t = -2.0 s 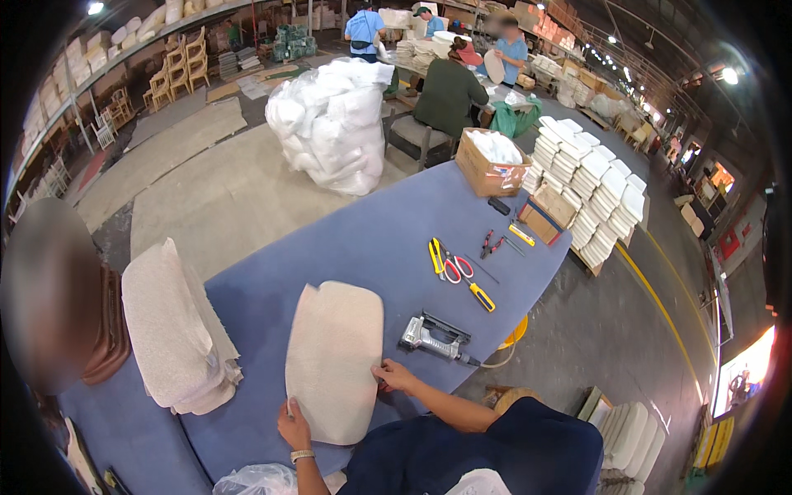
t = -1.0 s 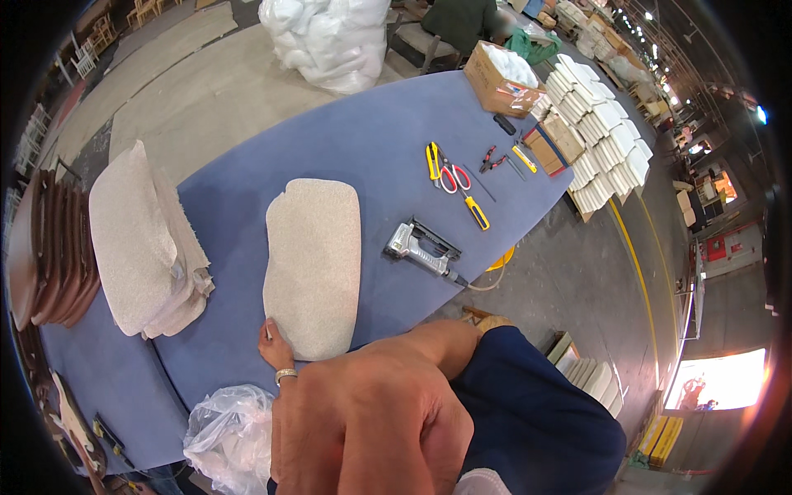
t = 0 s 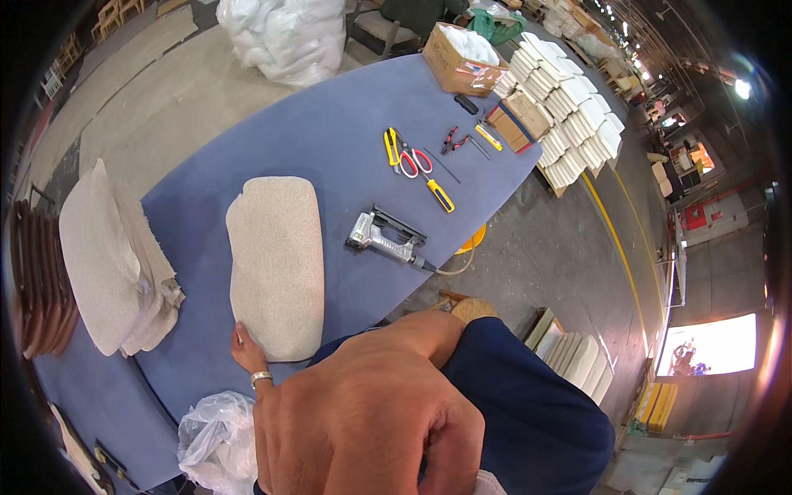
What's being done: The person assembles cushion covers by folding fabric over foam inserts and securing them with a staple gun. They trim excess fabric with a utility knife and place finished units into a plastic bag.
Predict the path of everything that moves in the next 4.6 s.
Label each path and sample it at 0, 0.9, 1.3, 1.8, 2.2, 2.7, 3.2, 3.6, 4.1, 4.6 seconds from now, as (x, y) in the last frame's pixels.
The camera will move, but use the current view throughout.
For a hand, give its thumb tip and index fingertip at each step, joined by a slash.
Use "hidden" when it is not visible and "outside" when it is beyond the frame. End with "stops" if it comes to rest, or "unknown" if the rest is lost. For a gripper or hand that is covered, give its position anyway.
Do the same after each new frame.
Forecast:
beige fabric-covered cushion: (277, 267) (279, 262) (278, 248) (279, 264) (280, 264) (295, 257) (275, 260) (257, 182) (263, 147) (215, 212)
left hand: (238, 324)/(240, 325) (241, 320)/(242, 321) (243, 320)/(246, 322) (240, 321)/(243, 323) (241, 319)/(244, 322) (266, 308)/(285, 314) (261, 317)/(287, 306) (212, 249)/(246, 225) (260, 210)/(214, 184) (237, 225)/(188, 202)
right hand: outside (376, 480)/(298, 490) (271, 302)/(257, 282) (312, 297)/(322, 290) (316, 290)/(326, 285) (320, 246)/(327, 226) (281, 216)/(273, 204) (268, 87)/(257, 103) (289, 51)/(271, 71) (206, 163)/(198, 164)

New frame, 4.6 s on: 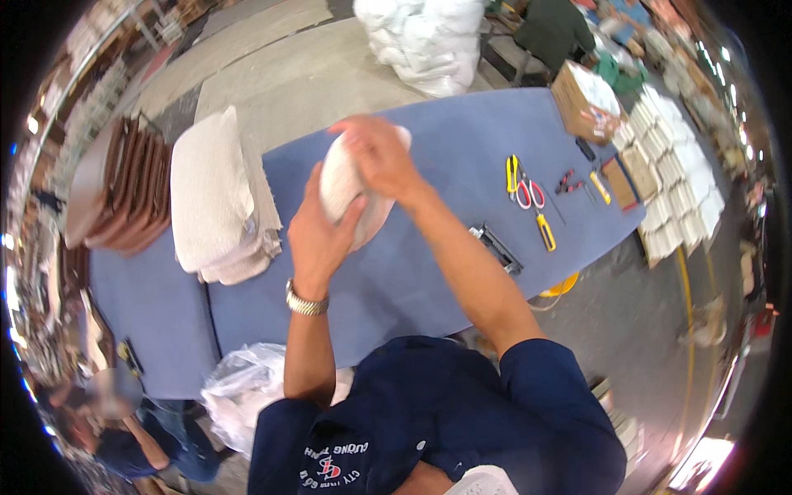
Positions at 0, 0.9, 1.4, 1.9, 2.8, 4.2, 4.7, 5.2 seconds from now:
beige fabric-covered cushion: (348, 183) (357, 244) (354, 225) (342, 222) (408, 244) (418, 278) stops
silver pneumatic staple gun: (497, 251) (497, 251) (497, 251) (497, 251) (497, 251) (480, 258) (493, 235) (470, 247)
left hand: (365, 201)/(324, 167) (356, 223)/(332, 199) (330, 234)/(278, 175) (299, 211)/(278, 176) (377, 197)/(387, 205) (393, 256)/(397, 254) (399, 249)/(405, 250) (402, 252)/(402, 247)
right hand: (352, 139)/(342, 139) (407, 239)/(407, 237) (412, 204)/(373, 206) (373, 217)/(353, 204) (453, 194)/(435, 199) (478, 281)/(483, 243) (486, 249)/(486, 240) (464, 260)/(464, 250)

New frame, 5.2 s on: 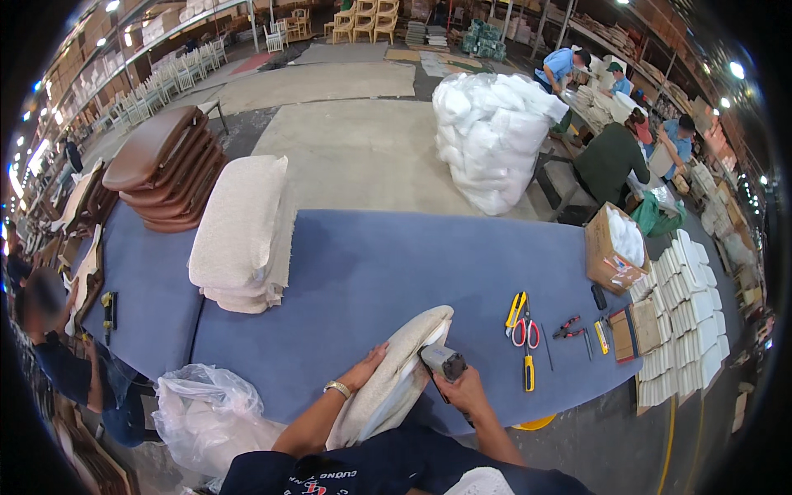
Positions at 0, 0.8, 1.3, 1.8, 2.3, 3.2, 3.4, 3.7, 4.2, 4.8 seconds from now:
silver pneumatic staple gun: (444, 368) (448, 380) (425, 410) (427, 412) (421, 424) (409, 393) (410, 397) (422, 404) (429, 411) (428, 420)
left hand: (382, 351)/(386, 345) (396, 395)/(379, 357) (386, 400)/(377, 358) (388, 401)/(380, 359) (385, 409)/(380, 366) (381, 397)/(369, 366) (384, 407)/(366, 369) (383, 407)/(367, 369) (387, 411)/(371, 371) (389, 413)/(373, 372)
right hand: (433, 378)/(438, 368) (435, 393)/(443, 384) (419, 418)/(422, 398) (418, 419)/(420, 403) (417, 439)/(425, 411) (403, 407)/(404, 376) (405, 409)/(405, 378) (414, 417)/(414, 387) (416, 420)/(410, 389) (411, 424)/(406, 396)

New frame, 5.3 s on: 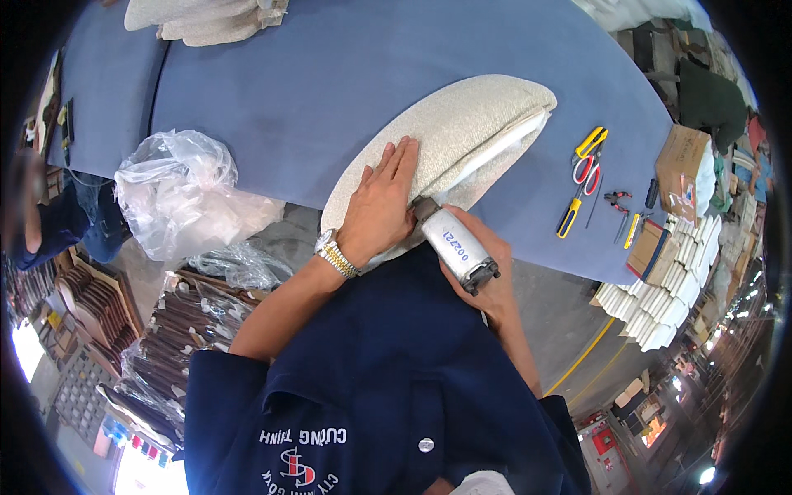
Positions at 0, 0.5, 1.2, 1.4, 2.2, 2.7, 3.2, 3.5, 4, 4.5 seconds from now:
beige fabric-covered cushion: (442, 155) (436, 157) (436, 154) (436, 156) (430, 163) (432, 166) (434, 166) (432, 163) (432, 169) (433, 173)
silver pneumatic staple gun: (457, 245) (449, 234) (442, 245) (445, 251) (439, 246) (432, 263) (425, 266) (416, 264) (415, 272) (418, 274)
left hand: (407, 207)/(412, 141) (402, 232)/(399, 142) (399, 224)/(389, 152) (398, 224)/(392, 152) (394, 232)/(379, 162) (387, 235)/(371, 171) (379, 231)/(367, 170) (383, 230)/(369, 168) (375, 246)/(358, 180) (371, 248)/(366, 189)
right hand: (444, 253)/(450, 208) (435, 241)/(442, 199) (428, 255)/(434, 209) (429, 259)/(434, 214) (425, 252)/(429, 212) (418, 269)/(421, 226) (413, 274)/(416, 230) (406, 270)/(409, 226) (405, 278)/(408, 235) (407, 280)/(409, 237)

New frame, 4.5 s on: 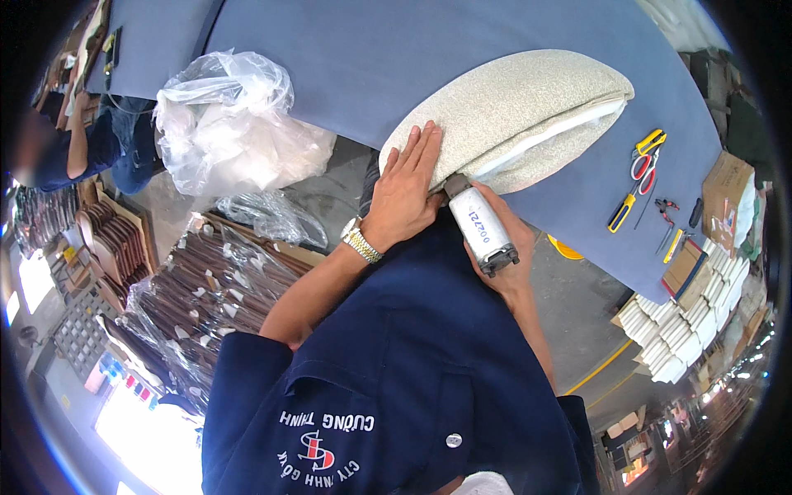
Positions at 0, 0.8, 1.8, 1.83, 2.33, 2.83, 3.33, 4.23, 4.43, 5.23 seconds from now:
beige fabric-covered cushion: (507, 124) (508, 120) (506, 119) (504, 118) (519, 99) (517, 94) (515, 68) (424, 115) (431, 110) (478, 42)
silver pneumatic staple gun: (480, 225) (464, 217) (493, 215) (505, 215) (576, 160) stops
left hand: (429, 193)/(437, 127) (419, 195)/(413, 125) (424, 194)/(416, 135) (425, 191)/(416, 132) (448, 161)/(444, 94) (497, 149)/(502, 79) (521, 70)/outside (381, 138)/(431, 88) (378, 124)/(404, 78) (505, 38)/outside
right hand: (467, 230)/(478, 181) (452, 227)/(461, 177) (478, 229)/(478, 191) (492, 231)/(493, 194) (614, 95)/(619, 85) (604, 57)/(605, 47) outside (434, 157)/(434, 114) (602, 157)/(612, 142) (639, 126)/(648, 134)

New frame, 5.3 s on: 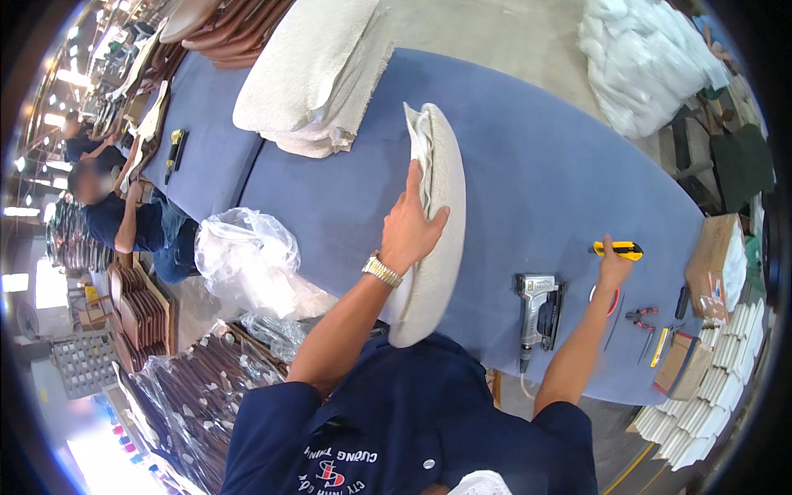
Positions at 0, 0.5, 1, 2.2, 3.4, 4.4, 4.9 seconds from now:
beige fabric-covered cushion: (431, 225) (436, 230) (453, 226) (459, 218) (463, 222) (457, 217) (451, 236)
yellow utility knife: (618, 250) (580, 218) (553, 154) (525, 158) (506, 159) (510, 245) (496, 295)
left hand: (447, 215)/(408, 166) (422, 145)/(396, 117) (465, 140)/(447, 138) (464, 133)/(456, 146) (469, 134)/(462, 146) (448, 121)/(451, 129) (501, 118)/(490, 127)
right hand: (605, 237)/(612, 243) (598, 206)/(570, 191) (538, 137)/(544, 127) (498, 137)/(508, 122) (484, 143)/(486, 128) (490, 223)/(496, 208) (478, 271)/(483, 256)

